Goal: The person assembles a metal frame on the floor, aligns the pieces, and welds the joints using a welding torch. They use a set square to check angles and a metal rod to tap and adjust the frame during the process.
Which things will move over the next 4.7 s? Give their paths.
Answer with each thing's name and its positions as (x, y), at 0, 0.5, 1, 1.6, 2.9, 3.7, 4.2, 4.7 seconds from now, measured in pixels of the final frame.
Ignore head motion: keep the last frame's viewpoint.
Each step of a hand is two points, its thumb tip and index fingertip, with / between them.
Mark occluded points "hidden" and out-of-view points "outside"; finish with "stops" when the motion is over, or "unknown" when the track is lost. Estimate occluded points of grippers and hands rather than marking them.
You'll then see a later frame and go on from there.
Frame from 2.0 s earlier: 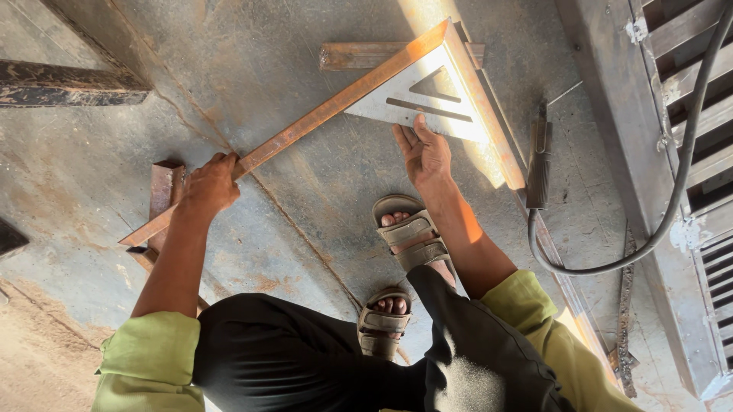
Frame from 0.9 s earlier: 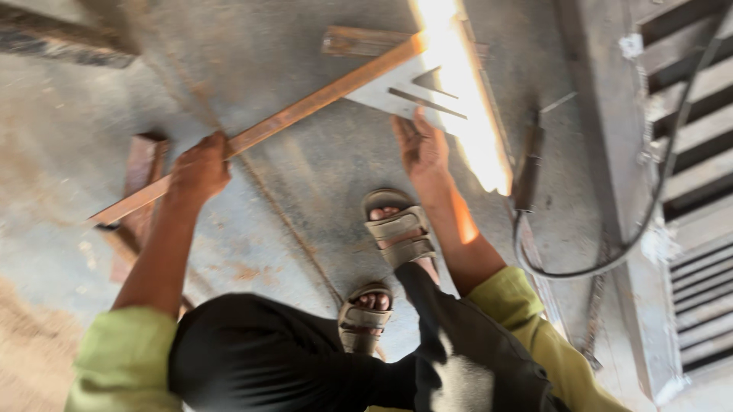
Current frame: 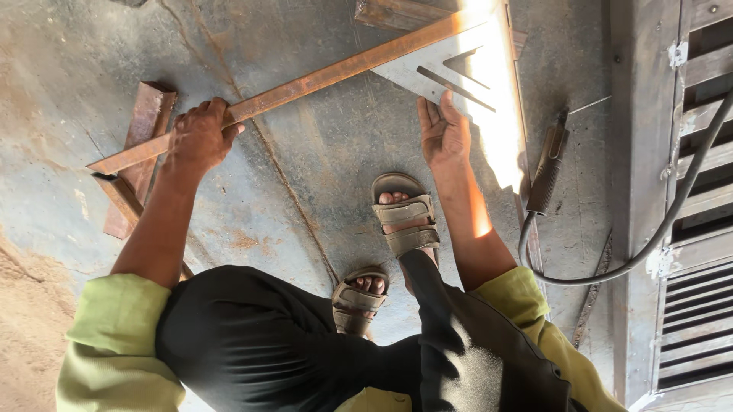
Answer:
silver triangular set square: (454, 74) (455, 75) (454, 76) (455, 76) (457, 77) (460, 77) (446, 105) (396, 137)
rusty angle-iron frame: (286, 93) (286, 93) (288, 91) (286, 94) (291, 93) (293, 93) (287, 96) (309, 82)
left hand: (241, 129)/(224, 119) (242, 130)/(225, 121) (240, 132)/(225, 122) (250, 127)/(226, 121) (246, 127)/(226, 120) (250, 130)/(228, 119) (250, 130)/(228, 119) (249, 101)/(238, 95)
right hand: (449, 95)/(444, 88) (449, 94)/(445, 86) (448, 94)/(443, 87) (449, 94)/(446, 87) (450, 95)/(446, 88) (452, 95)/(449, 90) (442, 128)/(440, 120) (365, 144)/(353, 124)

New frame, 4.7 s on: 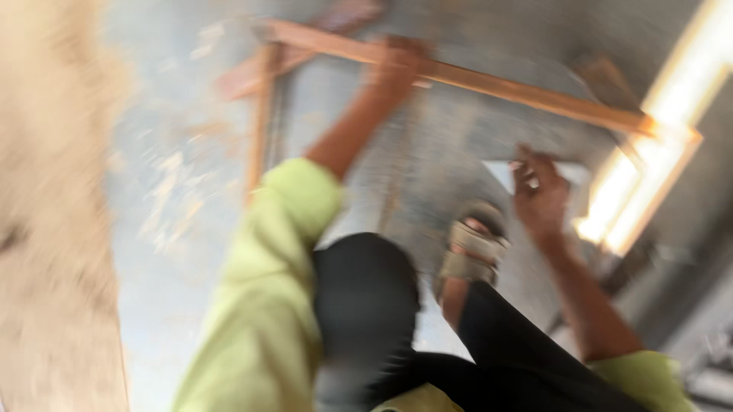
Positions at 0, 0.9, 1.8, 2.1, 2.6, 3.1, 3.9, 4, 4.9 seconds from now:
silver triangular set square: (543, 180) (532, 199) (532, 199) (532, 199) (532, 199) (532, 199) (547, 190) (543, 194) (565, 187)
rusty angle-iron frame: (481, 82) (473, 69) (479, 70) (482, 73) (483, 72) (483, 74) (469, 79) (466, 80) (483, 86)
left hand: (416, 60)/(414, 48) (282, 94)/(259, 80) (294, 41)/(263, 7) (293, 39)/(266, 6) (289, 22)/(273, 3) (277, 13)/(277, 28) (273, 21)/(265, 14) (266, 22)/(262, 14) (318, 15)/outside
right hand: (523, 168)/(520, 145) (482, 111)/(481, 83) (482, 113)/(482, 84) (482, 112)/(482, 85) (484, 112)/(483, 85) (482, 114)/(480, 85) (529, 210)/(517, 218) (536, 221)/(512, 224) (525, 204)/(563, 182)

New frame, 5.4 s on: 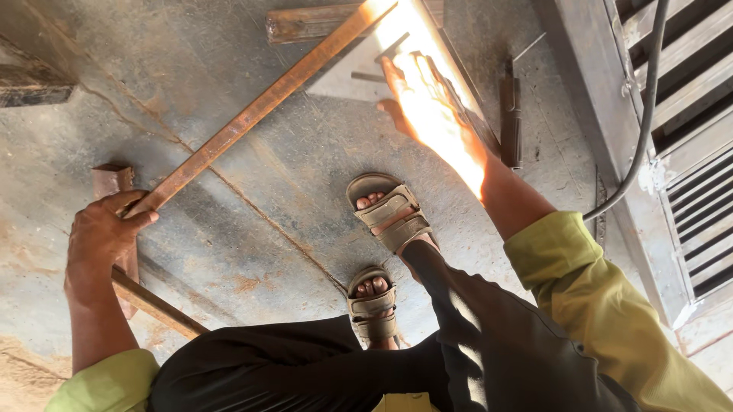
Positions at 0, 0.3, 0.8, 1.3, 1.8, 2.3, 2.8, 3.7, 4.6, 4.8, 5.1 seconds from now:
rusty angle-iron frame: (258, 109) (254, 114) (258, 107) (241, 125) (236, 129) (236, 130) (236, 130) (236, 132) (231, 133) stops
left hand: (161, 217)/(145, 195) (160, 218)/(143, 201) (156, 218)/(137, 200) (131, 242)/(101, 223) (110, 266)/(71, 262) (109, 265)/(73, 263) (109, 266)/(76, 262) (109, 269)/(73, 268) stops

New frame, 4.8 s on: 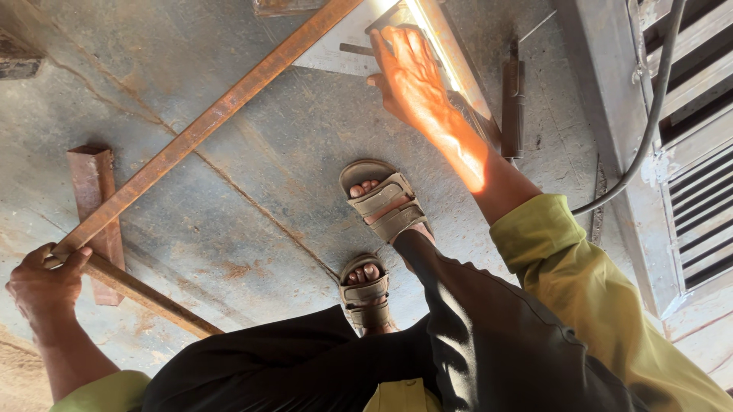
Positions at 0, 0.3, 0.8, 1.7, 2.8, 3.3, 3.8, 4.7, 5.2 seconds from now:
silver triangular set square: (361, 34) (358, 35) (384, 82) stops
rusty angle-iron frame: (218, 114) (216, 116) (223, 106) (138, 203) (95, 273) (81, 258) (63, 277) outside outside
welding electrode holder with cable: (513, 105) (513, 105) (514, 103) (515, 97) outside outside outside (17, 312) (21, 305)
left hand: (90, 255)/(55, 252) (92, 254)/(55, 252) (72, 249)/(59, 242) (79, 226)/(91, 229) (88, 236)/(53, 236) (101, 230)/(68, 232) (95, 229)/(67, 230) (110, 234)/(82, 269) (113, 231)/(83, 273)
right hand: (374, 82)/(375, 33) (373, 88)/(373, 36) (483, 75)/(495, 57) (510, 91)/(551, 75) (97, 258)/(37, 210) outside outside/(4, 258) (60, 271)/(14, 243) (72, 263)/(27, 237)

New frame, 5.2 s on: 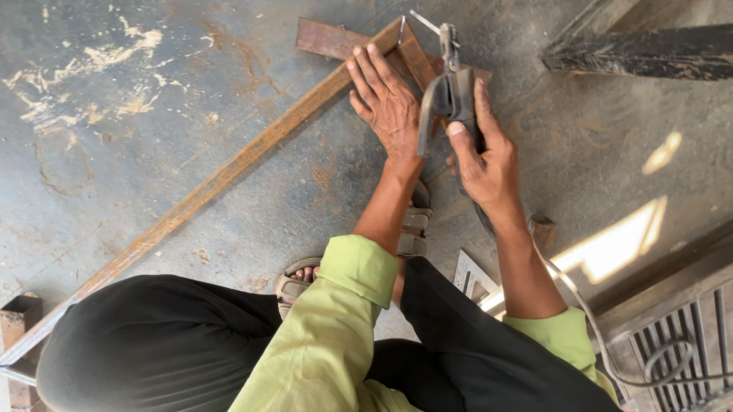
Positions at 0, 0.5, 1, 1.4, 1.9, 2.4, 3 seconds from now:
welding electrode holder with cable: (456, 105) (447, 105) (452, 104) (448, 105) (447, 107) (472, 101) (600, 245)
left hand: (400, 81)/(369, 48) (443, 76)/(372, 49) (451, 77)/(381, 44) (442, 74)/(378, 46) (436, 74)/(371, 50) (438, 82)/(372, 53) (454, 144)/(469, 133)
right hand: (453, 126)/(478, 80) (445, 124)/(473, 82) (449, 127)/(471, 82) (447, 127)/(470, 82) (446, 128)/(467, 82) (467, 128)/(498, 84) (595, 242)/(597, 234)

